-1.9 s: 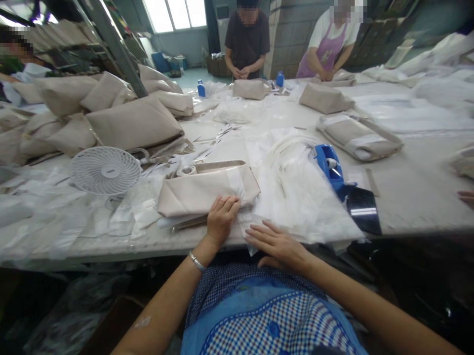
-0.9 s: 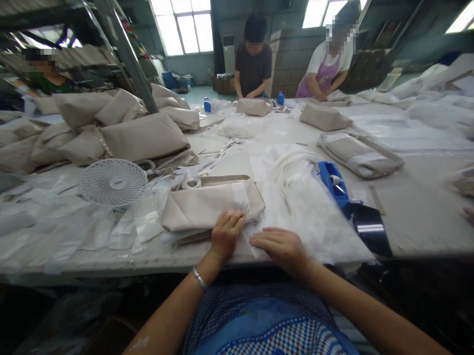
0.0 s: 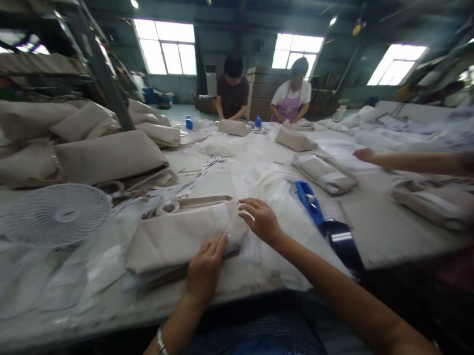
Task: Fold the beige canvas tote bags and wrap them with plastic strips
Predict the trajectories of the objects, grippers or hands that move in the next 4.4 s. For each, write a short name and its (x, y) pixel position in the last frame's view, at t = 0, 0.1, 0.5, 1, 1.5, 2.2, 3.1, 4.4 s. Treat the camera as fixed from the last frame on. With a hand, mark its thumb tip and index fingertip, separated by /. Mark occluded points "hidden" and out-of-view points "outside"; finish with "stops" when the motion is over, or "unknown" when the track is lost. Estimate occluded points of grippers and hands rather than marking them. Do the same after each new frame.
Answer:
beige canvas tote bag: (185, 237) (183, 238) (181, 239) (179, 237) (179, 237) (183, 237) (186, 233) (198, 210)
translucent white plastic strip: (226, 223) (224, 228) (226, 227) (225, 226) (227, 227) (225, 229) (221, 228) (229, 193)
left hand: (218, 251)/(226, 235) (217, 251)/(226, 234) (218, 251)/(227, 235) (215, 253)/(227, 235) (218, 253)/(227, 235) (216, 252)/(225, 237) (209, 259)/(215, 241) (179, 241)/(182, 222)
right hand: (243, 213)/(240, 210) (274, 211)/(271, 207) (319, 204)/(318, 211) (336, 231)/(333, 234) (351, 240)/(342, 236) (222, 223)/(229, 220) (219, 253)/(227, 268) (250, 239)/(244, 230)

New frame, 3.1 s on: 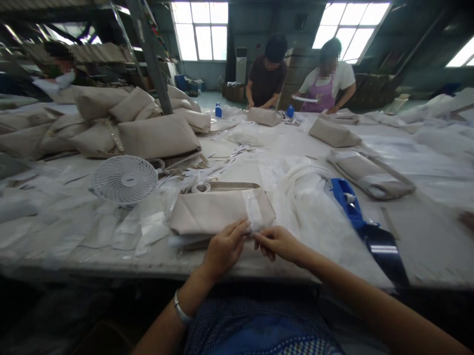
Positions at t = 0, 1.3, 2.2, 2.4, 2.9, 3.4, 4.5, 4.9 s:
beige canvas tote bag: (221, 211) (232, 192) stops
translucent white plastic strip: (253, 211) (263, 180) (264, 185) stops
translucent white plastic strip: hidden hidden hidden hidden hidden (272, 207) (270, 222) (263, 235)
left hand: (240, 237)/(247, 222) (214, 217)/(220, 200) (220, 219)/(227, 204) stops
right hand: (251, 233)/(256, 248) (278, 227)/(272, 218) (314, 226)/(317, 217) (319, 222)/(320, 223) (307, 222)/(305, 213) (277, 220)/(271, 222) (263, 242)/(262, 235) (257, 251)/(258, 255)

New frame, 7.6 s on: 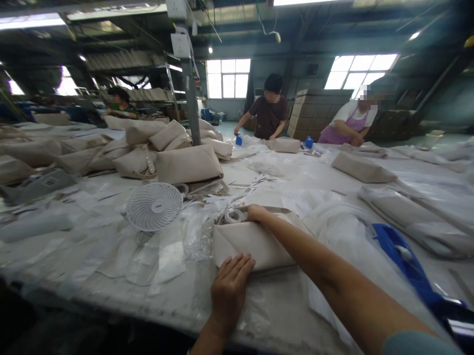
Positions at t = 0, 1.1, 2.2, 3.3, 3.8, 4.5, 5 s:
beige canvas tote bag: (256, 244) (264, 253) (273, 252) (265, 255) (263, 255) (264, 253) (272, 251)
translucent white plastic strip: hidden (302, 244) (311, 251) hidden hidden hidden (310, 254)
translucent white plastic strip: (256, 296) (248, 255) (259, 295) (250, 278) (251, 276) (251, 279) (252, 292)
left hand: (243, 270)/(255, 260) (249, 286)/(261, 273) (236, 283)/(250, 263) (240, 285)/(253, 277) (239, 284)/(252, 275) (240, 286)/(253, 277) (245, 285)/(253, 276)
right hand: (238, 212)/(241, 212) (245, 248)/(240, 231) outside (231, 241)/(235, 235) (257, 229)/(261, 230) (254, 232)/(255, 230) (262, 298)/(249, 295)

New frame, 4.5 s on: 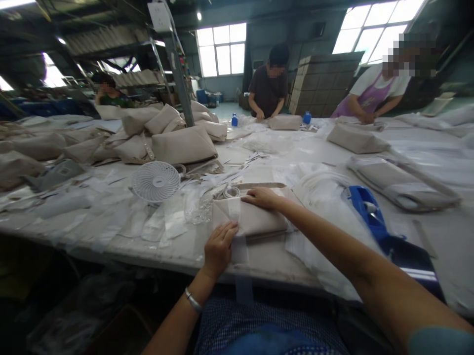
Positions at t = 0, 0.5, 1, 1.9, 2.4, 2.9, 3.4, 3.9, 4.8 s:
translucent white plastic strip: (238, 232) (238, 240) (239, 240) (238, 234) (241, 243) (241, 241) (234, 220) stops
right hand: (242, 199)/(245, 199) (245, 243)/(235, 241) (247, 253)/(242, 255) (243, 238)/(236, 234) (255, 282)/(238, 278) (257, 285)/(240, 284) (236, 214)/(230, 214) (236, 206)/(235, 199) (411, 218)/(407, 219)

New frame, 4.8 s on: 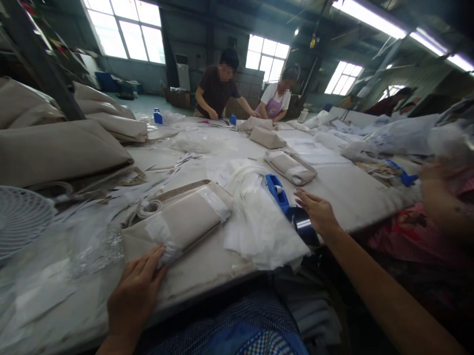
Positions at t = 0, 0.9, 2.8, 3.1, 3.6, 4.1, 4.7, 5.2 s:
beige canvas tote bag: (179, 223) (169, 223) (111, 228) (106, 234) (104, 235) (120, 234) (148, 229) (164, 226)
translucent white plastic strip: (216, 203) (213, 204) (196, 203) (200, 211) (199, 211) (203, 208) (207, 205) (208, 199)
left hand: (164, 264)/(163, 245) (162, 265)/(164, 247) (157, 267)/(162, 248) (157, 263)/(162, 247) (157, 263)/(162, 247) (159, 264)/(162, 247) (154, 269)/(160, 254) (147, 259)/(112, 246)
right hand: (296, 193)/(295, 194) (270, 221)/(260, 223) unknown

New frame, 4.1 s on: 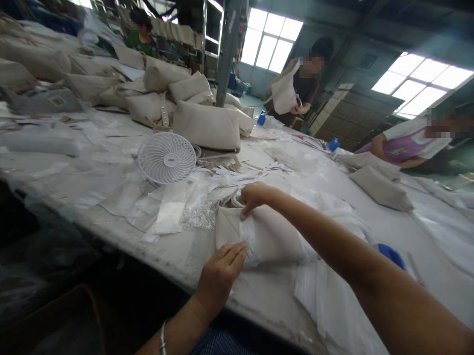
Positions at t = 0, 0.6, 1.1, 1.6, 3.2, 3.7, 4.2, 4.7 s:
beige canvas tote bag: (264, 235) (292, 250) (301, 256) hidden hidden hidden hidden hidden
beige canvas tote bag: (207, 127) (207, 127) (207, 127) (207, 127) (207, 127) (222, 131) (310, 128) (288, 241)
translucent white plastic strip: (308, 243) (313, 241) (317, 236) (447, 268) hidden hidden hidden hidden
translucent white plastic strip: (249, 240) (253, 241) (257, 243) (268, 252) hidden hidden hidden hidden
left hand: (239, 260)/(249, 248) (238, 265)/(248, 255) (241, 254)/(228, 226) outside (243, 132)/(240, 119) (224, 116)/(218, 112) (303, 77)/(295, 79) (358, 230)/(349, 212)
right hand: (242, 220)/(248, 207) (270, 248)/(264, 257) (289, 256)/(270, 248) (330, 311)/(300, 267) unknown

